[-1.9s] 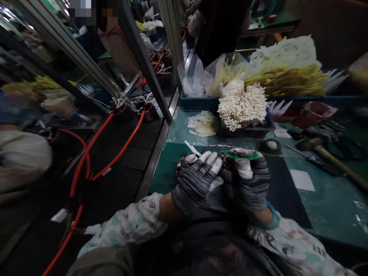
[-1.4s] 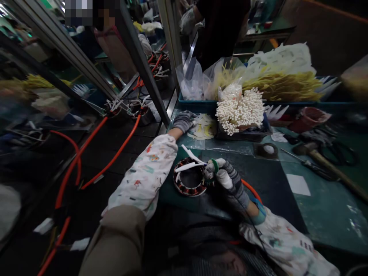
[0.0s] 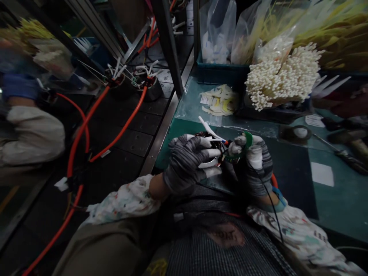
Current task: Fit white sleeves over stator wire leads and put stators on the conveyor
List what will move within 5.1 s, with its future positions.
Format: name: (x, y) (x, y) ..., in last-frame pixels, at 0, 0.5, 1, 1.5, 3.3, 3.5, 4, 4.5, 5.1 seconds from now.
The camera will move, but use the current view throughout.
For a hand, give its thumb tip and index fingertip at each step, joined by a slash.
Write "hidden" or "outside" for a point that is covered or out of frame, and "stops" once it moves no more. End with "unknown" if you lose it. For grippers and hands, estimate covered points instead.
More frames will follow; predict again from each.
copper-wound stator with orange cable: (206, 151) (203, 152) (203, 158) (207, 167) (223, 153) (209, 146) stops
curved green circuit board with wires: (235, 143) (224, 144) hidden hidden (209, 161) (202, 152) (196, 146) (215, 156) (217, 155)
curved white insulation paper: (208, 163) (200, 162) hidden hidden hidden hidden hidden hidden hidden
thin white cable tie: hidden hidden hidden hidden hidden hidden hidden (244, 157) (227, 172)
left hand: (221, 170)/(218, 154) (197, 129)/(200, 129) (203, 181)/(215, 139) (205, 182)/(211, 155) (223, 170)/(219, 132) (210, 156)/(206, 125) (202, 164)/(212, 157) (207, 166)/(212, 158) (218, 164)/(213, 160)

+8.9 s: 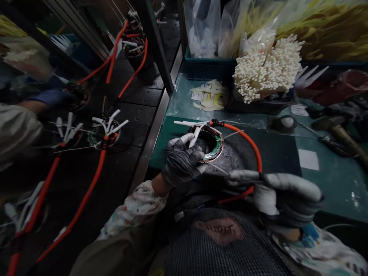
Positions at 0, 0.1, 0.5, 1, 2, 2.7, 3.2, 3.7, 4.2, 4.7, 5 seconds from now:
copper-wound stator with orange cable: (205, 143) (206, 143) (206, 143) (204, 144) (206, 143) (206, 143) (204, 144) (205, 143) (211, 154) (207, 169) (213, 167)
curved green circuit board with wires: (216, 150) (216, 149) (216, 150) hidden hidden (216, 148) (209, 153) (212, 151) (220, 163) (218, 175) (223, 173)
small white glue bottle: (287, 121) (287, 121) (287, 121) (287, 121) (287, 121) (287, 121) (287, 118) (287, 115) (226, 179) (227, 189) (234, 187)
thin white cable tie: (232, 134) (232, 135) (232, 135) (231, 134) (233, 134) (231, 135) (236, 135) (231, 134) (245, 167) (247, 164) (248, 163)
thin white cable tie: (217, 168) (214, 171) (207, 167) (205, 165) (207, 165) (206, 157) (203, 165) (203, 163) (213, 192) (220, 206) (223, 202)
left hand: (208, 163)/(202, 156) (207, 162)/(202, 156) (203, 163)/(202, 156) (200, 163)/(200, 157) (204, 165)/(203, 159) (203, 163)/(203, 159) (197, 169)/(193, 160) (207, 135)/(209, 122) (210, 149)/(211, 132) (210, 179)/(213, 157) (220, 175)/(219, 152)
right hand: (255, 178)/(244, 172) (249, 186)/(228, 189) (217, 183)/(206, 179) (205, 147)/(204, 147) (209, 153)/(205, 151) (204, 171)/(203, 168) (263, 128)/(259, 124) (287, 113)/(291, 114) (222, 184)/(218, 171) (219, 191)/(216, 179) (228, 187)/(225, 177)

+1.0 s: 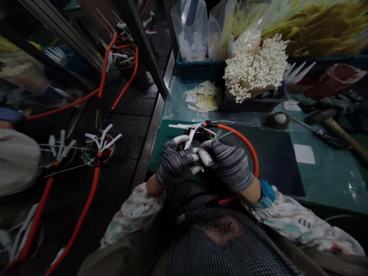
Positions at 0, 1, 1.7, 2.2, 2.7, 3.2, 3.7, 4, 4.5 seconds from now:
copper-wound stator with orange cable: (201, 146) (202, 145) (202, 144) (200, 145) (201, 144) (208, 155) (203, 170) (209, 168) (223, 151)
curved green circuit board with wires: hidden hidden (212, 149) (206, 154) (208, 152) (217, 164) (215, 175) (219, 173) (228, 164)
small white glue bottle: (280, 118) (280, 118) (280, 118) (280, 115) (280, 112) (223, 178) (225, 189) (232, 186) (250, 173)
thin white cable tie: (226, 134) (228, 134) (226, 135) (231, 135) (225, 134) (241, 166) (243, 163) (244, 162) (246, 159)
thin white cable tie: (202, 166) (203, 166) (202, 158) (200, 167) (200, 165) (211, 192) (218, 206) (221, 202) (237, 191)
left hand: (198, 164)/(197, 159) (201, 166)/(200, 160) (200, 164)/(200, 160) (195, 171)/(190, 162) (202, 137)/(203, 124) (206, 150)/(206, 133) (207, 180)/(210, 158) (216, 176)/(215, 153) (237, 142)/(238, 136)
right hand: (200, 149)/(200, 148) (204, 154)/(200, 153) (201, 172)/(200, 169) (255, 127)/(251, 124) (280, 110)/(284, 111) (220, 184)/(216, 171) (217, 192)/(214, 180) (226, 187)/(222, 177) (243, 171)/(241, 163)

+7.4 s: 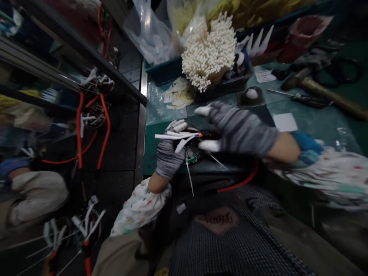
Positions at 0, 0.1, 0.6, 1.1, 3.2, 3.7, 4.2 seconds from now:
copper-wound stator with orange cable: (190, 143) (196, 139) (291, 148) outside outside hidden hidden
copper-wound stator with orange cable: hidden hidden hidden hidden hidden (94, 155) (102, 143)
thin white cable tie: (217, 161) (229, 164) outside outside hidden hidden hidden
thin white cable tie: (190, 179) (196, 181) (278, 201) (356, 108) hidden hidden hidden
left hand: (186, 139)/(189, 127) (192, 140)/(195, 128) (258, 162)/(271, 132) (165, 147)/(166, 141) (168, 159)/(174, 155) (100, 149)/(107, 148) (120, 140)/(111, 138)
right hand: (200, 143)/(194, 116) (192, 138)/(187, 120) (338, 124)/(312, 113) outside unknown

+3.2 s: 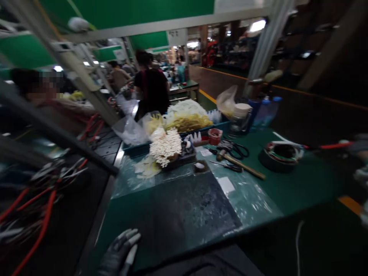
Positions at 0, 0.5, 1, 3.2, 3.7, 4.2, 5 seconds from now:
copper-wound stator with orange cable: hidden (3, 272) (31, 240) hidden (141, 232) (167, 210) (157, 223)
left hand: (127, 249)/(137, 239) (23, 255)/(34, 251) (64, 230)/(50, 228) unknown

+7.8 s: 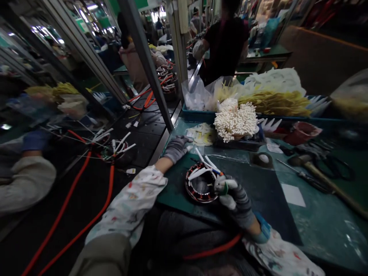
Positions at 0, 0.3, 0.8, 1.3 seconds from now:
curved green circuit board with wires: (225, 186) (228, 182) (227, 185) (241, 172)
left hand: (191, 147)/(192, 143) (205, 131)/(202, 127) (193, 135)/(192, 134) (198, 192)/(209, 190)
right hand: (226, 191)/(224, 187) (226, 189)/(225, 183) (222, 191)/(220, 188) (244, 174)/(238, 177)

